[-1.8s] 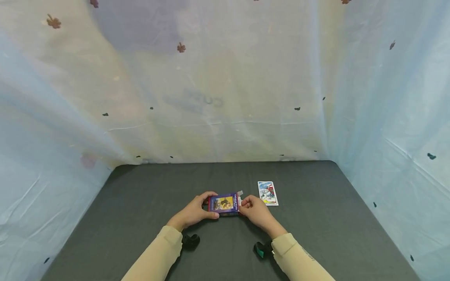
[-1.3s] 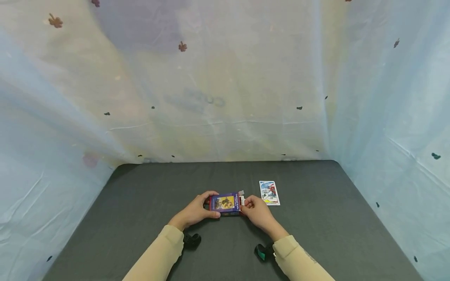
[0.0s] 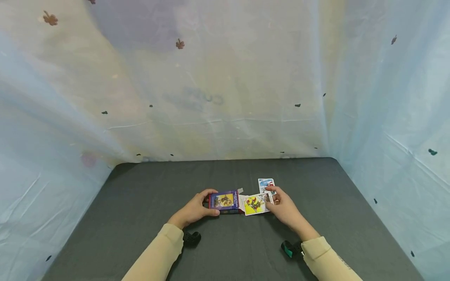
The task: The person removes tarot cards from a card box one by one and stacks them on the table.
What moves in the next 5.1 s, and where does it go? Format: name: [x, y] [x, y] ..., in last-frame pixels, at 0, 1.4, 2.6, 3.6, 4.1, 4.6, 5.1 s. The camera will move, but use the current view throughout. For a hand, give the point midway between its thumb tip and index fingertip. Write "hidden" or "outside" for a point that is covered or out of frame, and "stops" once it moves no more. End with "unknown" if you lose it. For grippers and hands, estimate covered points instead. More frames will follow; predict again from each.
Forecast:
yellow illustrated tarot card: [258, 204] [261, 212] [272, 183] [273, 190] [273, 189] [270, 188] [269, 187]
right hand: [263, 198] [261, 207] [275, 182] [276, 191] [273, 196] [269, 194] [268, 192]

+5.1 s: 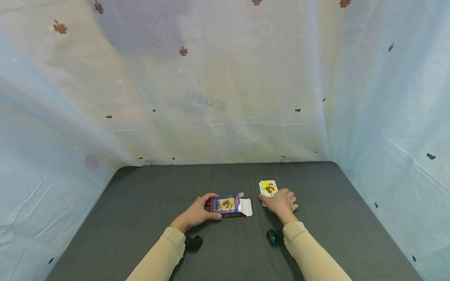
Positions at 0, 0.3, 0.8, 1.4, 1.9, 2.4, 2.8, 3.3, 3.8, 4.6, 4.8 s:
right hand: [269, 196] [269, 198] [268, 198] [270, 199] [266, 193] [244, 206] [241, 209] [240, 211] [240, 213] [255, 204] [259, 202]

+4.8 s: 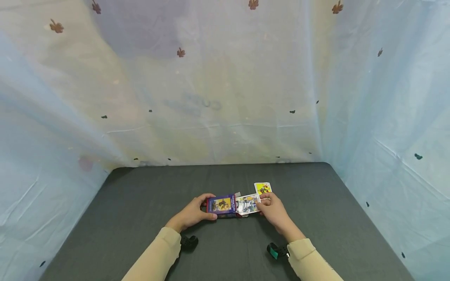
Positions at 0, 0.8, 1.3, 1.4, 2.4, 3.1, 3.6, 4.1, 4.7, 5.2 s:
white and gray illustrated tarot card: [249, 204] [255, 216] [255, 220] [256, 215] [271, 193] [272, 195] [269, 194] [266, 193] stops
right hand: [255, 202] [255, 211] [254, 214] [255, 209] [275, 192] [274, 196] [268, 192] [263, 190] [264, 190] [267, 197]

